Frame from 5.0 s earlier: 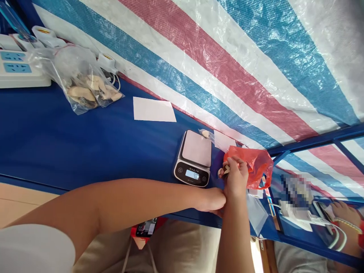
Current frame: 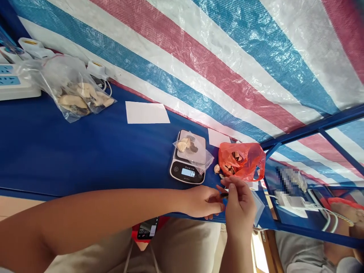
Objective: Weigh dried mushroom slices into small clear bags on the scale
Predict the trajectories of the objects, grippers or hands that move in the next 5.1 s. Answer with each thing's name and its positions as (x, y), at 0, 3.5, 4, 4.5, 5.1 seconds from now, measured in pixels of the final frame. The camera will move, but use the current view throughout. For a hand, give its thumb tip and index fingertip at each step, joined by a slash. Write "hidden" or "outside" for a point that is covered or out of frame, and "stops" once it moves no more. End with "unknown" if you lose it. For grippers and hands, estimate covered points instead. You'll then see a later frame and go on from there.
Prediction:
dried mushroom slice: (225, 194) (203, 156) (202, 157) (230, 169) (218, 188)
right hand: (231, 183)/(228, 180) (199, 158)/(205, 161) (198, 159)/(203, 162) (228, 172)/(227, 177) (214, 183)/(212, 180)

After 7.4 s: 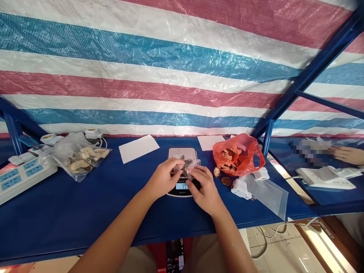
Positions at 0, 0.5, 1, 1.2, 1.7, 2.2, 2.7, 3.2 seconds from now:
small clear bag of mushroom slices: (185, 167) (179, 163) (180, 163) (181, 163) (179, 164) (176, 158) (191, 180) (190, 173)
dried mushroom slice: hidden (206, 188) (206, 188) (206, 188) (211, 185) (213, 179) (199, 164) hidden
left hand: (181, 170)/(185, 166) (171, 160)/(166, 152) (169, 155)/(164, 154) (169, 155)/(166, 156) (169, 156)/(162, 152) (182, 172)/(183, 175) (190, 158)/(193, 170) unknown
right hand: (189, 181)/(185, 172) (216, 168)/(218, 172) (221, 177)/(222, 176) (205, 189)/(209, 182) (206, 188)/(209, 186) (211, 180)/(212, 177) (204, 170)/(195, 161) (196, 160)/(192, 167)

